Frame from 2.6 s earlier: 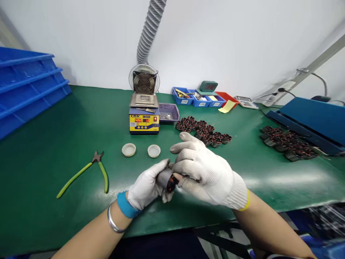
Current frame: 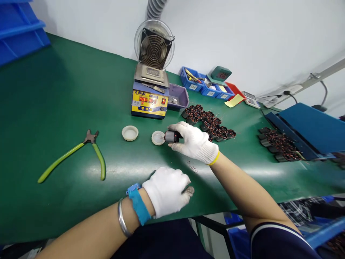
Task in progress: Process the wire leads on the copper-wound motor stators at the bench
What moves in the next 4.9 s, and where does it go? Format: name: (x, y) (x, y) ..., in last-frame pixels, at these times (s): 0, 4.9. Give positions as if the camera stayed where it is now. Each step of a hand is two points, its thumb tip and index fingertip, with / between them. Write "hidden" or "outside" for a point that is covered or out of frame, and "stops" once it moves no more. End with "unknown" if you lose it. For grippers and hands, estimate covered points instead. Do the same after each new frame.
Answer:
left hand: (191, 189)/(181, 188) outside

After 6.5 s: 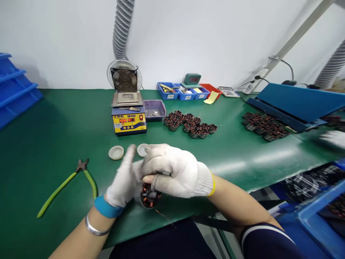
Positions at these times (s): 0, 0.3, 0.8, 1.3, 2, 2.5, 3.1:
copper-wound motor stator: (150, 195) (138, 175) (142, 159) (150, 178) (160, 165) (163, 153) (155, 143)
left hand: (137, 148)/(139, 159) (132, 148)/(134, 152) (151, 159)/(140, 146) (116, 149)/(131, 164) (151, 161)/(149, 165) (153, 172)/(150, 181) (168, 187)/(158, 191)
right hand: (145, 175)/(144, 178) (149, 166)/(148, 167) (172, 153)/(172, 155) (151, 183)/(145, 164) (161, 169)/(156, 152) (162, 160)/(160, 145) (153, 151)/(150, 137)

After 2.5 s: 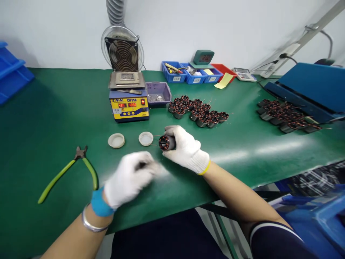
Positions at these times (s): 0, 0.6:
copper-wound motor stator: (167, 142) (158, 131)
left hand: (156, 164)/(153, 173) (172, 178)/(161, 182)
right hand: (165, 150)/(164, 133) (156, 140)/(152, 125)

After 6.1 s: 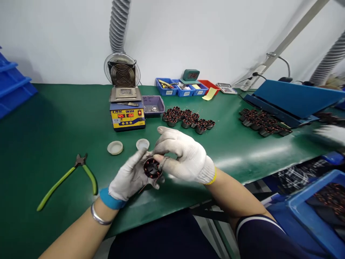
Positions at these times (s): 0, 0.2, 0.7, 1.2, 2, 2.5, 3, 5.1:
copper-wound motor stator: (153, 168) (157, 166) (163, 169) (162, 142) (157, 137) (147, 104) (131, 78) hidden
left hand: (145, 147)/(153, 156) (156, 159)/(161, 157) (159, 158)/(157, 170) (168, 189)/(158, 195) (167, 183)/(160, 191) (167, 184)/(158, 192) (165, 177)/(157, 183) unknown
right hand: (156, 157)/(154, 162) (168, 143)/(168, 149) (164, 168)/(157, 154) (161, 149)/(158, 134) (152, 138)/(146, 135) (142, 106)/(137, 105) (129, 83)/(126, 78) unknown

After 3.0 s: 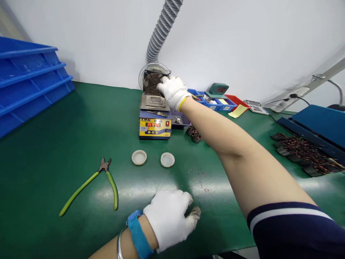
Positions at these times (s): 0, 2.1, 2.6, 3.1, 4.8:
copper-wound motor stator: (163, 86) hidden outside hidden hidden
copper-wound motor stator: hidden hidden hidden (232, 153) (201, 199)

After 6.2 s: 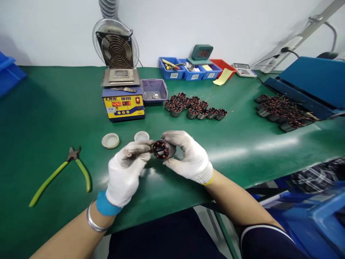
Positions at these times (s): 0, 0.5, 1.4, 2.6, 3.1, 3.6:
copper-wound motor stator: (163, 150) (164, 153) (161, 147) (150, 127) (124, 53) (118, 49)
left hand: (151, 153)/(147, 149) (158, 159)/(152, 167) unknown
right hand: (165, 158)/(164, 141) (168, 156)/(160, 147) (164, 153)/(161, 138) (148, 130)/(145, 129) (127, 61)/(124, 63) (112, 48)/(119, 49)

